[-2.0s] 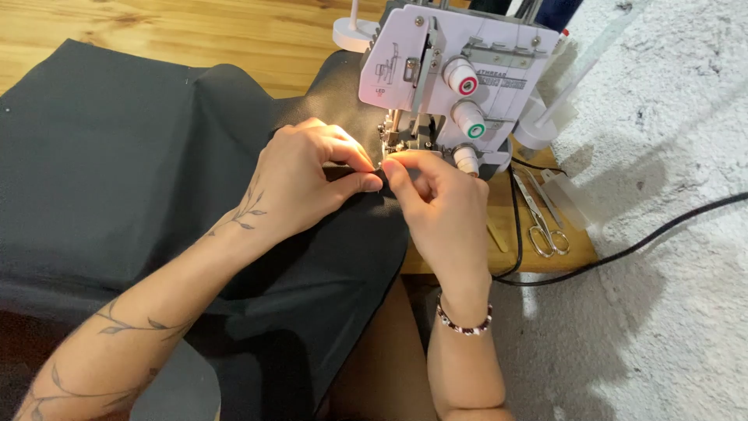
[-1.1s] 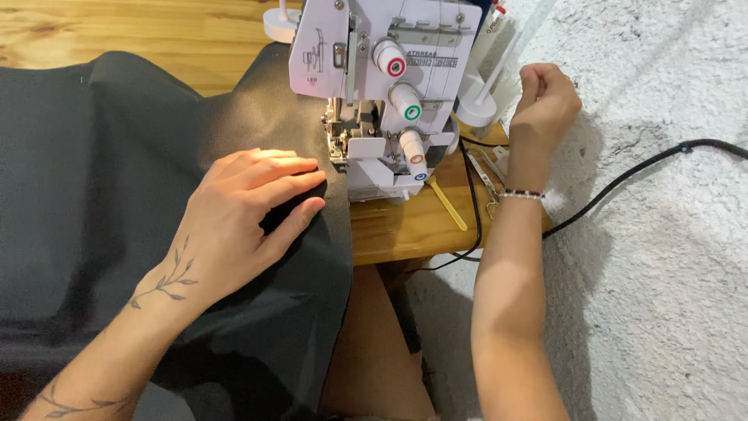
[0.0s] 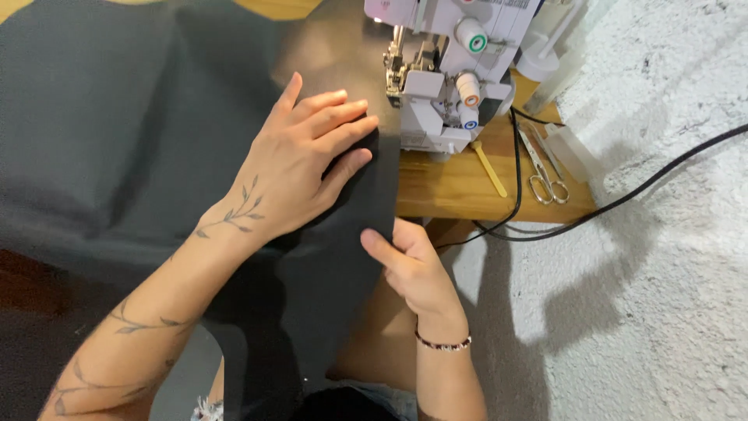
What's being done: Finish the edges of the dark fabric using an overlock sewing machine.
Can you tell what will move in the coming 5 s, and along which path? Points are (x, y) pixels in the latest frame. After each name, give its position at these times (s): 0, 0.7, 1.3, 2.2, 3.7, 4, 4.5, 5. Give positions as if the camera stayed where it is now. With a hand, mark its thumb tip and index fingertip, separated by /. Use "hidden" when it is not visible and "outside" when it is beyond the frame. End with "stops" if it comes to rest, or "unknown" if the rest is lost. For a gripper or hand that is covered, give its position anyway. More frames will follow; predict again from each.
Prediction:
dark fabric: (193, 164) (205, 132) (194, 129) (218, 129) (194, 134) (189, 130) (190, 118) (182, 105)
left hand: (367, 153)/(375, 123) (366, 139)/(373, 108) (370, 112)/(374, 98) (436, 144)/(424, 146) (347, 101)/(360, 86) (350, 93)/(360, 88) (356, 73)/(332, 85) (358, 61)/(366, 44)
right hand: (367, 235)/(345, 215) (369, 236)/(348, 209) (372, 219)/(359, 187) (373, 217)/(353, 193) (366, 229)/(356, 198) (367, 226)/(357, 195) (364, 224)/(355, 197) (356, 221)/(350, 191)

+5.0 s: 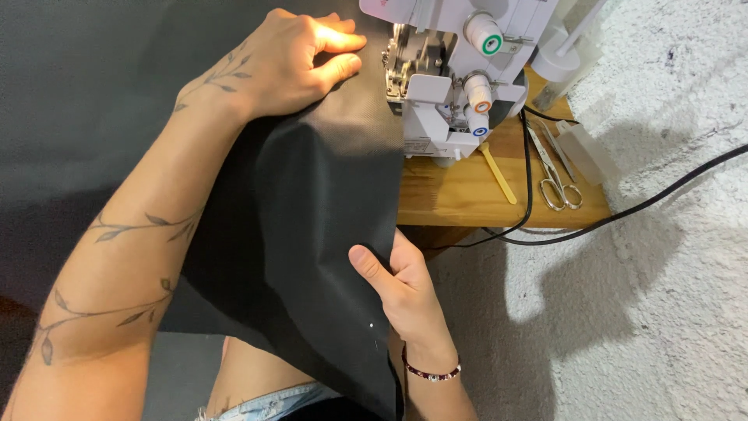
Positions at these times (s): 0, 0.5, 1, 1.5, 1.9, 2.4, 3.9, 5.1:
dark fabric: (152, 123) (154, 110) (171, 133) (154, 154) (158, 148) (159, 139) (178, 108) (206, 127)
sewing pin: (373, 332) (373, 332) (373, 332) (373, 332) (373, 332) (373, 332) (373, 332) (428, 95)
left hand: (354, 63)/(363, 41) (356, 48)/(363, 25) (356, 106)/(362, 91) (361, 113)/(347, 128) (362, 104)/(373, 81) (367, 91)/(370, 62) (366, 40)/(385, 25) (411, 82)/(412, 85)
right hand: (356, 248)/(348, 210) (353, 249)/(348, 207) (358, 245)/(348, 207) (363, 231)/(349, 200) (367, 224)/(353, 187) (366, 225)/(352, 190) (381, 206)/(372, 166) (423, 140)/(447, 113)

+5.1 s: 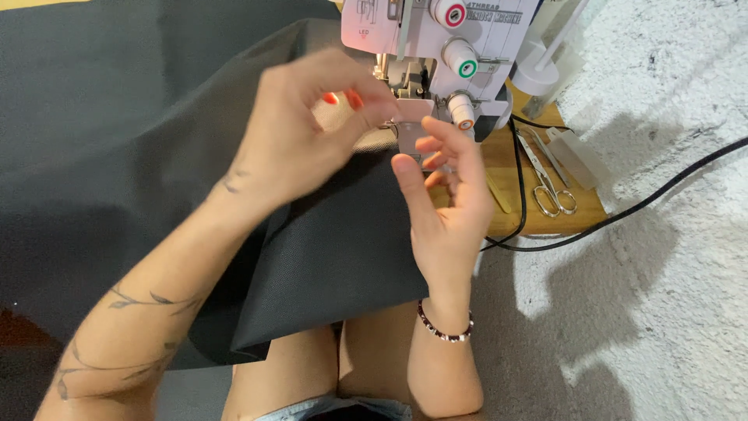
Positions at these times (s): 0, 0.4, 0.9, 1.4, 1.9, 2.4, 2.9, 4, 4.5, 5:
dark fabric: (187, 164) (187, 164) (259, 140) (180, 171) (121, 191) (153, 153) (167, 131) (167, 105) (171, 93) (168, 92)
left hand: (388, 105)/(388, 107) (421, 282)/(416, 116) (326, 310)/(366, 256) (288, 338)/(337, 290) (269, 351)/(311, 311) (269, 327)/(312, 285) (289, 269)/(308, 250) (271, 196)/(305, 186) (277, 157)/(301, 154) (277, 128)/(303, 129)
right hand: (403, 157)/(425, 130) (496, 129)/(495, 115) (589, 44)/(589, 41) (577, 85)/(570, 83) (398, 274)/(365, 247) (411, 263)/(371, 247) (403, 232)/(372, 224) (385, 191)/(368, 187) (374, 170)/(367, 164) (354, 181)/(372, 149)

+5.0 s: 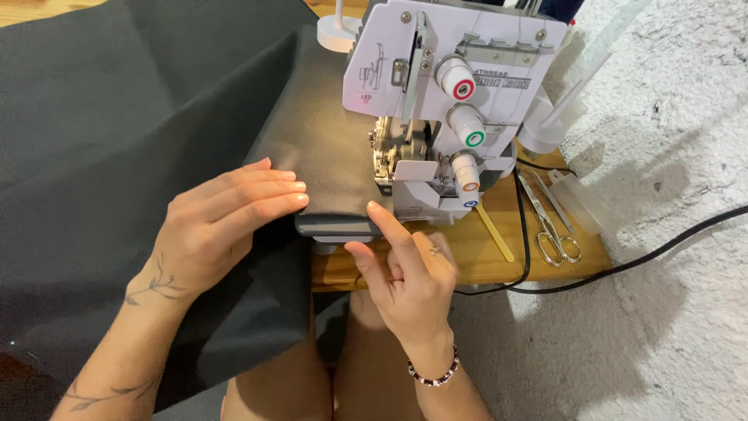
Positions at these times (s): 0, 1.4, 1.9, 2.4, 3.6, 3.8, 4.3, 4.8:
dark fabric: (158, 170) (154, 153) (155, 146) (136, 167) (81, 185) (62, 186) (70, 189) (181, 165)
metal scissors: (550, 230) (550, 230) (550, 228) (560, 253) (298, 297) (295, 273) (327, 268) (559, 263)
left hand: (275, 198)/(303, 198) (271, 165)/(344, 157) (277, 149)/(341, 139) (242, 115)/(310, 112) (133, 143)/(187, 131) (115, 146)/(166, 132) (129, 187)/(174, 157) (285, 252)/(302, 231)
right hand: (354, 245)/(374, 212) (476, 236)/(485, 224) (554, 240)/(566, 242) (554, 284)/(573, 289) (308, 348)/(291, 365) (298, 316)/(277, 336) (311, 346)/(316, 346) (552, 284)/(575, 309)

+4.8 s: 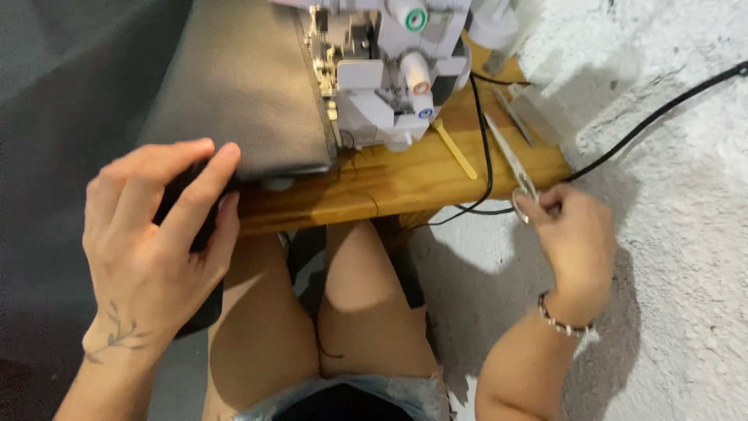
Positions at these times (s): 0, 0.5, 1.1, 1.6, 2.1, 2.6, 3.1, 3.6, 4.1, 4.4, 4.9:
dark fabric: (105, 117) (141, 156) stops
metal scissors: (521, 178) (518, 161) stops
small yellow brush: (456, 151) (456, 151) (456, 151) (456, 151) (456, 151) (456, 151) (456, 151) (456, 151) (456, 151) (456, 151) (468, 173)
thin dark thread scrap: (374, 203) (421, 223) (461, 240) hidden hidden hidden hidden hidden hidden hidden hidden
dark fabric trimming: (328, 353) (328, 353) (328, 353) (328, 353) (340, 299) (454, 282) hidden hidden hidden hidden hidden
left hand: (220, 177)/(233, 149) (272, 297)/(298, 283) (331, 336)/(339, 300) (311, 287)/(313, 279) (297, 288)/(302, 283) (310, 289)/(317, 284) (311, 291)/(318, 285) (309, 296)/(314, 288) (339, 298)/(347, 288) (327, 303)/(336, 294) (346, 271)/(335, 264)
right hand: (515, 197)/(537, 219) (349, 217)/(344, 177) (479, 242)/(479, 240) (401, 270)/(409, 268) (364, 306)/(356, 299) (467, 288)/(472, 286) (395, 214)/(405, 209) (425, 192)/(431, 185) (465, 221)/(464, 216) (447, 172)/(471, 150) (478, 189)/(481, 177)

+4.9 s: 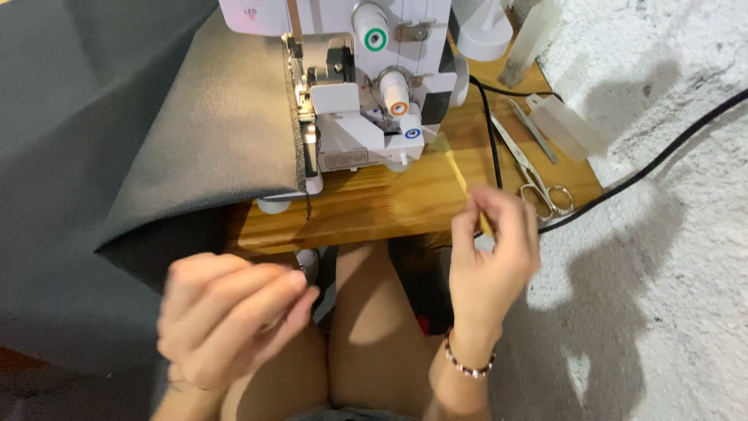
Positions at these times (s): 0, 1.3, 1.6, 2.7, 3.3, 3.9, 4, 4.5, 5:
dark fabric: (123, 170) (141, 129) (138, 126) (142, 122) (145, 134) (260, 127) stops
small yellow brush: (465, 187) (372, 148) (391, 150) (431, 195) (415, 174) (560, 221) (534, 198) (547, 220) (577, 239)
left hand: (312, 288)/(298, 280) (229, 158)/(242, 146) (229, 161)/(243, 146) (233, 160)/(239, 148) (251, 180)/(233, 145) (276, 220)/(230, 184) (309, 255)/(301, 241) (382, 271)/(398, 275) (384, 276)/(399, 280)
right hand: (473, 204)/(473, 191) (372, 141)/(354, 135) (397, 151)/(398, 142) (434, 196)/(421, 183) (417, 180)/(421, 182) (574, 226)/(574, 224) (536, 203)/(537, 197) (557, 223)/(554, 221) (607, 236)/(611, 235)

